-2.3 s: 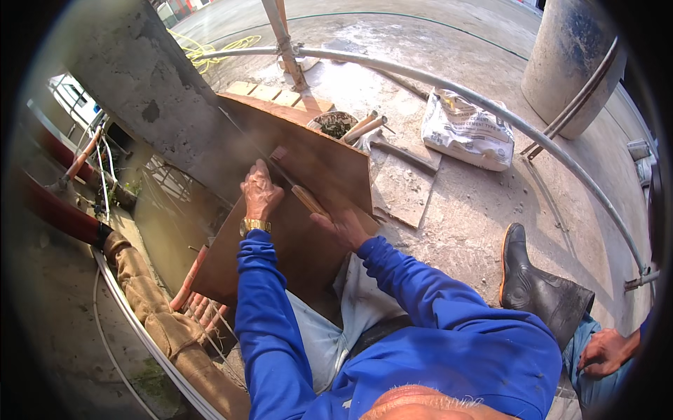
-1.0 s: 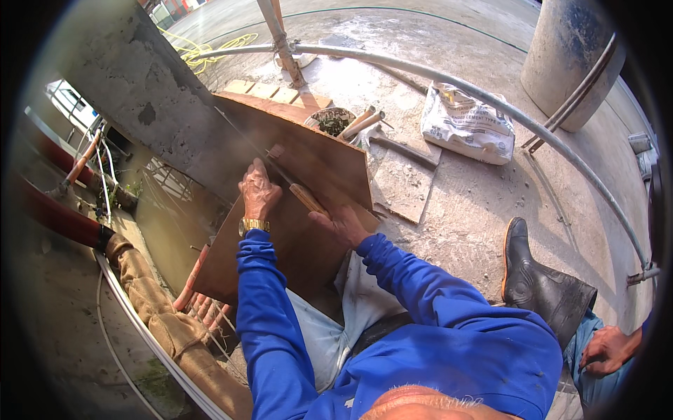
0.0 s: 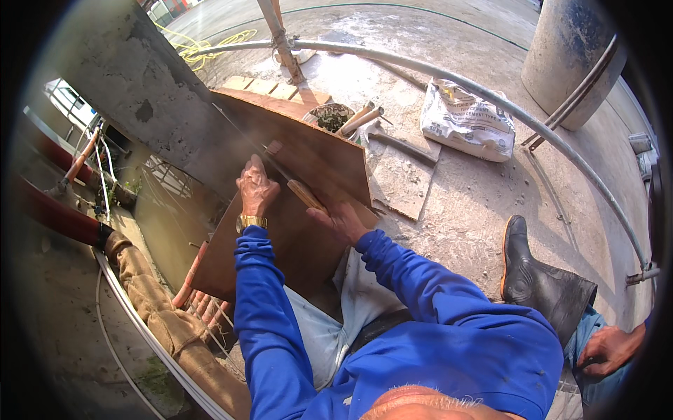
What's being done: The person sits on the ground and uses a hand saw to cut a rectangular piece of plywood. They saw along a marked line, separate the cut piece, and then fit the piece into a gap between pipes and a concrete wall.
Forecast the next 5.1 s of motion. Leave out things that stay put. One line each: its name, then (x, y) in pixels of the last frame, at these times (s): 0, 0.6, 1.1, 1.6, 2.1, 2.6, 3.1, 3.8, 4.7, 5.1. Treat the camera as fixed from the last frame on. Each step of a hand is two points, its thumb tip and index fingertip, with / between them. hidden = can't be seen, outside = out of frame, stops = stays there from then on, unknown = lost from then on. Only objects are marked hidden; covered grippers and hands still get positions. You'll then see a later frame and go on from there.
hand saw with wooden handle: (278, 169) (280, 167) (277, 169) (278, 172) (280, 169) (285, 171) (284, 180) (279, 190) (271, 177) (279, 170)
smaller rectangular plywood panel: (287, 233) (288, 230) (289, 233) (286, 229) (286, 229) (286, 229) (283, 237) (288, 235) (284, 222) (281, 217)
left hand: (265, 179)/(260, 166) (266, 177)/(261, 163) (263, 180)/(253, 157) (248, 202)/(231, 183) (261, 313)/(258, 314) (254, 314)/(249, 315) (215, 274)/(199, 269) (251, 211)/(241, 190) (255, 178)/(249, 155) (262, 173)/(258, 155)
right hand: (309, 212)/(313, 192) (310, 212)/(313, 191) (307, 213)/(310, 193) (311, 217)/(315, 203) (302, 207)/(308, 204) (307, 213)/(312, 193) (322, 226)/(323, 199) (307, 243)/(310, 209) (293, 225)/(299, 204) (303, 224)/(309, 205)

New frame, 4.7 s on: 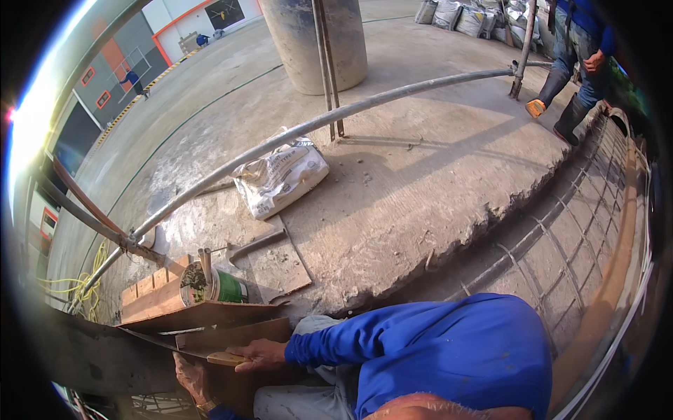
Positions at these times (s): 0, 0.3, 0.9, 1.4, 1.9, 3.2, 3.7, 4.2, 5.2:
hand saw with wooden handle: (195, 354) (197, 344) (228, 344) (205, 347) (204, 344) (212, 349) (256, 351) (186, 348) (190, 353)
left hand: (193, 360)/(176, 349) (193, 353)/(180, 344) (191, 345)/(181, 342) (194, 348)/(181, 343) (195, 347)/(181, 342) (194, 350)/(182, 347) (196, 345)/(180, 344) (192, 352)/(174, 344) outside
right hand: (236, 370)/(230, 352) (244, 362)/(237, 346) (281, 356)/(271, 339) (240, 358)/(235, 340) (250, 359)/(239, 338) (257, 362)/(247, 340) (306, 362)/(295, 346) (219, 358)/(212, 340) (218, 364)/(214, 344)

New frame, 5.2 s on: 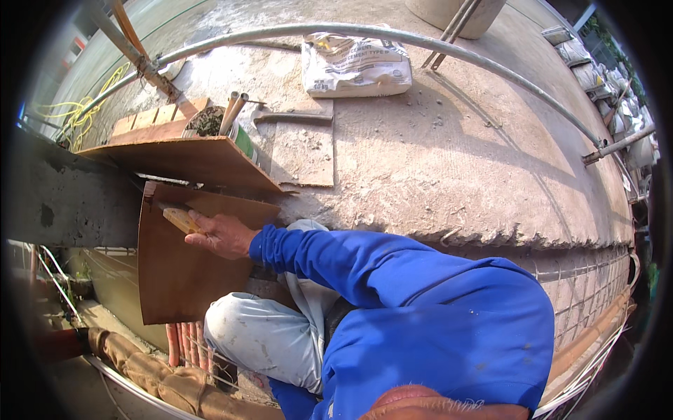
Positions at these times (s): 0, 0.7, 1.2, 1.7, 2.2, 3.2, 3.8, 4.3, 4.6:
hand saw with wooden handle: (166, 210) (169, 204) (170, 200) (166, 206) (196, 190) (228, 202) (202, 190) (209, 194) (225, 206)
smaller rectangular plywood panel: (195, 257) (192, 254) (192, 252) (188, 249) (196, 239) (208, 232) stops
left hand: (239, 322)/(240, 323) (151, 204)/(147, 204) (158, 181)/(156, 200) (163, 184)/(159, 202) (192, 167)/(184, 186) (195, 162)/(187, 178) stops
right hand: (192, 235)/(197, 207) (194, 232)/(196, 204) (196, 233)/(201, 205) (199, 237)/(201, 211) (228, 226)/(230, 203) (278, 243)/(278, 230) (243, 231)/(243, 211) (253, 240)/(253, 223) (266, 239)/(268, 225)

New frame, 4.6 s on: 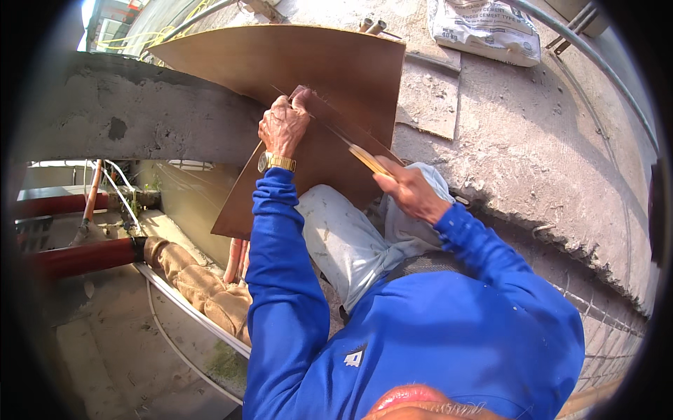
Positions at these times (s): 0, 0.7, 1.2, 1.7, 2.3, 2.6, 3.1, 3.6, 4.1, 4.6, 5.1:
hand saw with wooden handle: (339, 135) (350, 149) (351, 148) (344, 139) (531, 137) (515, 133) (435, 115) (379, 86) (305, 123) (276, 142) (269, 171)
smaller rectangular plywood panel: (307, 160) (307, 161) (307, 161) (309, 157) (308, 162) (279, 171) (269, 184) (256, 208) (253, 215) (257, 209) (264, 190)
left hand: (304, 90)/(291, 103) (300, 84)/(287, 100) (299, 88)/(287, 102) (303, 84)/(287, 100) (308, 106)/(288, 111) (221, 128)/(215, 128) (164, 179)/(166, 174) (147, 212)/(149, 199) (173, 239)/(173, 221) (181, 251)/(186, 242) (189, 219)/(191, 211)
right hand: (380, 179)/(380, 164) (393, 204)/(394, 177) (392, 200)/(393, 175) (389, 196)/(391, 172) (550, 223)/(537, 227) (540, 207)/(528, 218) (519, 227)/(468, 197) (502, 180)/(466, 189) (424, 184)/(419, 202) (412, 220)/(382, 223) (349, 225)/(325, 210)

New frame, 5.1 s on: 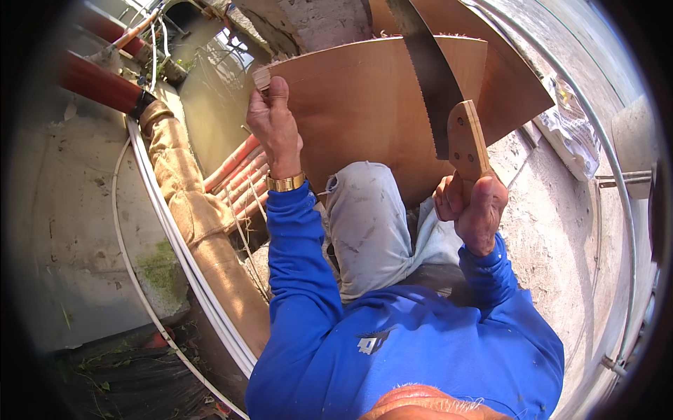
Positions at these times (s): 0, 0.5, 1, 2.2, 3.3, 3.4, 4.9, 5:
hand saw with wooden handle: (442, 94) (359, 104) (342, 93) (275, 73) (280, 114) (295, 126) (532, 194) (533, 192)
smaller rectangular plywood panel: (373, 110) (372, 109) (362, 107) (349, 103) (323, 118) (322, 119) (339, 107) (339, 107)
left hand: (276, 78)/(279, 74) (292, 62)/(279, 64) (296, 62)/(284, 74) (284, 100)/(267, 85) (250, 114)/(238, 101) (252, 112)/(239, 99) (357, 143)/(341, 134) (352, 136)/(336, 126)
right hand: (491, 181)/(449, 161) (411, 176)/(395, 153) (390, 174)/(383, 146) (323, 132)/(320, 112) (319, 152)/(320, 150) (338, 163)/(336, 156) (510, 227)/(525, 220) (506, 222)/(520, 215)

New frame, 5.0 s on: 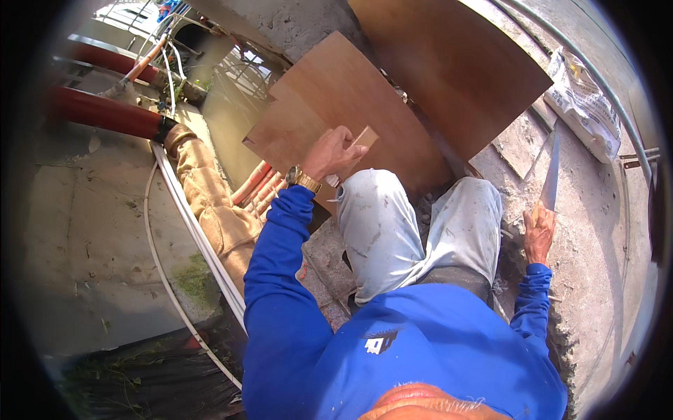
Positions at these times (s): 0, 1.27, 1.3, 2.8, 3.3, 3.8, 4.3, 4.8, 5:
smaller rectangular plywood panel: (342, 112) (287, 176) (289, 178) (274, 183) (243, 187) (244, 186) (245, 200) (252, 202) (253, 202)
left hand: (358, 140)/(342, 131) (310, 207)/(325, 206) (311, 208)/(325, 208) (213, 242)/(205, 238) (224, 215)/(216, 214) (233, 211)/(226, 214) (231, 220)/(224, 224) (243, 221)/(237, 223) (244, 220)/(239, 222)
right hand: (528, 212)/(541, 203) (300, 136)/(304, 131) (299, 141)/(301, 135) (418, 152)/(415, 145) (443, 173)/(445, 170) stops

